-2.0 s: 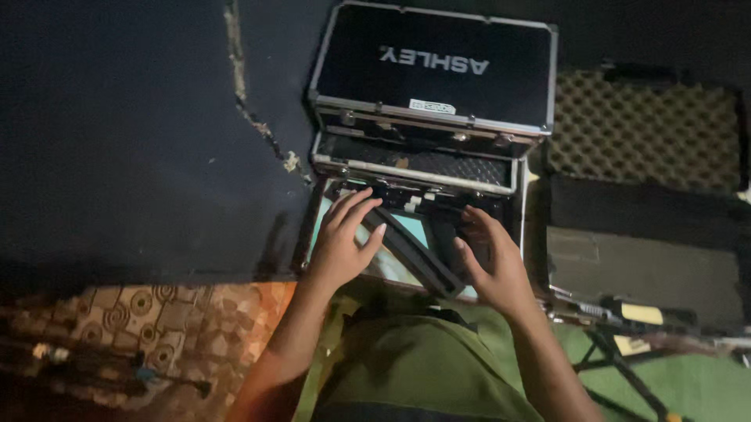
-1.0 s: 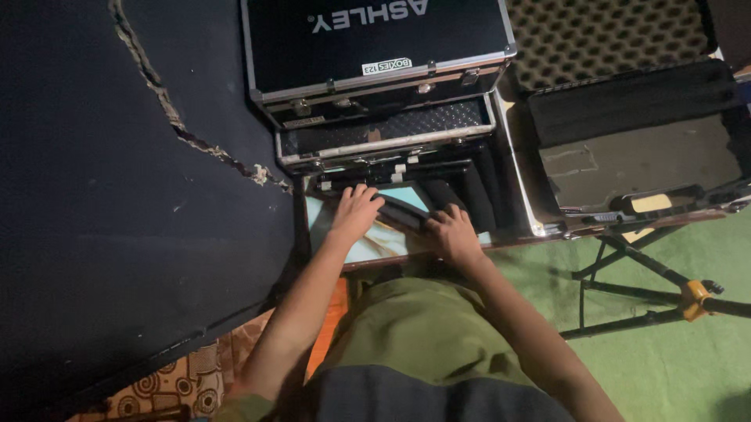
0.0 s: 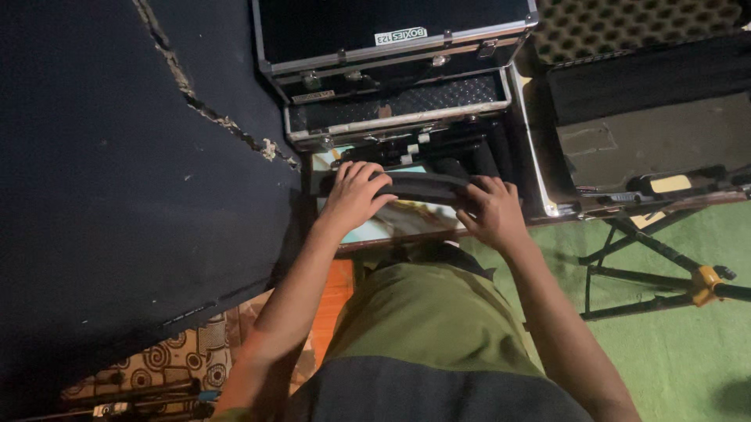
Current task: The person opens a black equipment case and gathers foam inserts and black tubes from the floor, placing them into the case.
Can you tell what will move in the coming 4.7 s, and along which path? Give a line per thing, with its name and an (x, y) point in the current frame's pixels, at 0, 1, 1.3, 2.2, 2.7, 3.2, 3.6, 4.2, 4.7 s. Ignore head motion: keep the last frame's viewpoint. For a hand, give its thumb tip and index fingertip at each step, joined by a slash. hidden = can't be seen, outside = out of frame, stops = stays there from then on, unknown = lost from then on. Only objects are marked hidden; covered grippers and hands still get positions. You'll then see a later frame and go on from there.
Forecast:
long black grooved foam insert: (420, 188) (623, 185) (739, 215) outside outside (745, 138) outside (748, 133) (748, 133)
left hand: (394, 198)/(387, 184) (558, 189)/(578, 164) (657, 207)/(675, 192) (709, 168)/(720, 153) (695, 155)/(704, 140) (696, 159)/(696, 147) (708, 156)/(711, 145) (689, 155)/(690, 146) (660, 156)/(670, 145)
right hand: (460, 215)/(463, 190) (679, 237)/(695, 213) outside outside outside outside outside outside outside

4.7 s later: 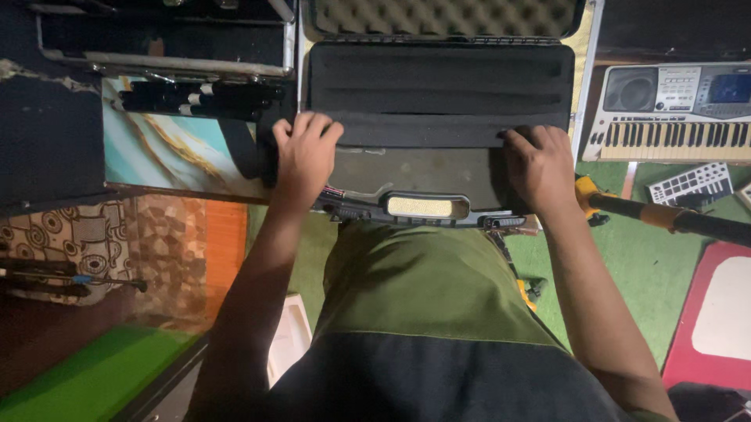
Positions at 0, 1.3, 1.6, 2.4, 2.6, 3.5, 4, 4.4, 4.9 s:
long black grooved foam insert: (432, 130) (439, 124) (442, 128) (437, 124) (438, 126) (418, 156) stops
left hand: (331, 140)/(338, 130) (348, 140)/(338, 126) (369, 116)/(354, 72) (400, 101)/(385, 56) (389, 102)/(373, 58) (212, 210)/(171, 168) (41, 394)/outside outside (11, 386)/outside
right hand: (514, 152)/(509, 131) (507, 154)/(511, 129) (527, 138)/(534, 102) (484, 108)/(507, 61) (492, 108)/(520, 61) (444, 164)/(445, 110) (229, 264)/(213, 219) (134, 316)/(125, 275) (113, 271)/(110, 229)

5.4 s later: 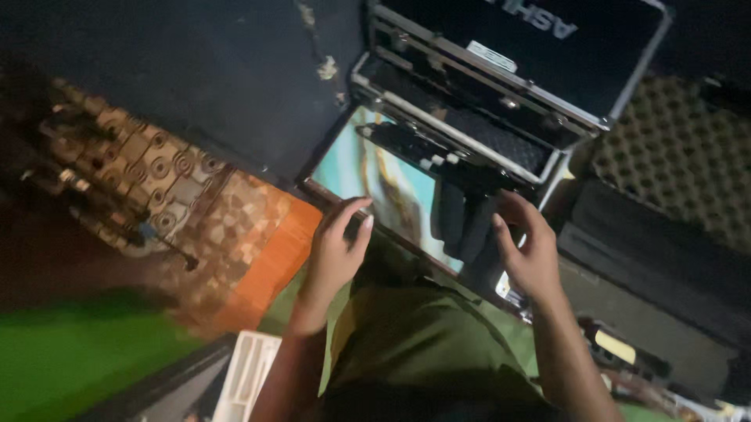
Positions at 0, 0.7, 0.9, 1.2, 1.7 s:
black tube with silver band: (428, 165) (429, 174) (427, 182) (431, 181) (472, 194)
left hand: (369, 218)/(366, 200) (387, 161)/(397, 142) (384, 160)/(391, 147) (389, 157)/(394, 144) (433, 163)/(443, 145)
right hand: (495, 217)/(505, 191) (473, 196)/(482, 184) (476, 205)/(481, 191) (483, 200)/(491, 185) (518, 215)/(531, 192)

